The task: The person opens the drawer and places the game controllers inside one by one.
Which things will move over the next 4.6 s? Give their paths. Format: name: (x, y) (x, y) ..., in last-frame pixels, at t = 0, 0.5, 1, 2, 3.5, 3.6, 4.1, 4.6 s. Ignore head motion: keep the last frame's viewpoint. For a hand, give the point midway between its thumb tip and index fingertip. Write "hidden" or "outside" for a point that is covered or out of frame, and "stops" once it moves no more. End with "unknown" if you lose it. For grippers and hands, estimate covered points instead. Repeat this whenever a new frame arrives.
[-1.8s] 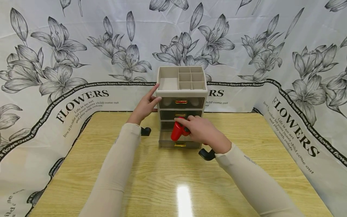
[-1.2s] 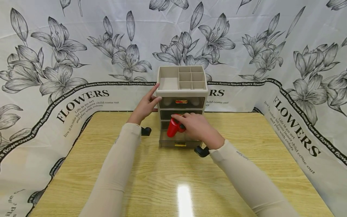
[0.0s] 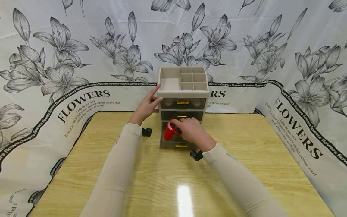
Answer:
right hand: (180, 127) (181, 128) (181, 130) (181, 131) (181, 135) (181, 136) (181, 141) (183, 144)

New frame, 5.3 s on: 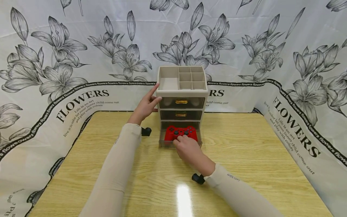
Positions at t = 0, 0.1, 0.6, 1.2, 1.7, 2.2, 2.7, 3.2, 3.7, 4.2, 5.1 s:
red game controller: (181, 133) (181, 133) (181, 133) (181, 133) (181, 131) (181, 130) (181, 128) (181, 127) (180, 126) (180, 126) hidden
translucent drawer with gold handle: (180, 139) (180, 139) (180, 139) (181, 139) (181, 137) (181, 135) (181, 134) (180, 132) (180, 130) (180, 129) (180, 126)
right hand: (183, 145) (183, 145) (181, 145) (181, 145) (182, 142) (183, 140) (182, 137) (182, 135) (182, 132) (182, 130) (182, 127)

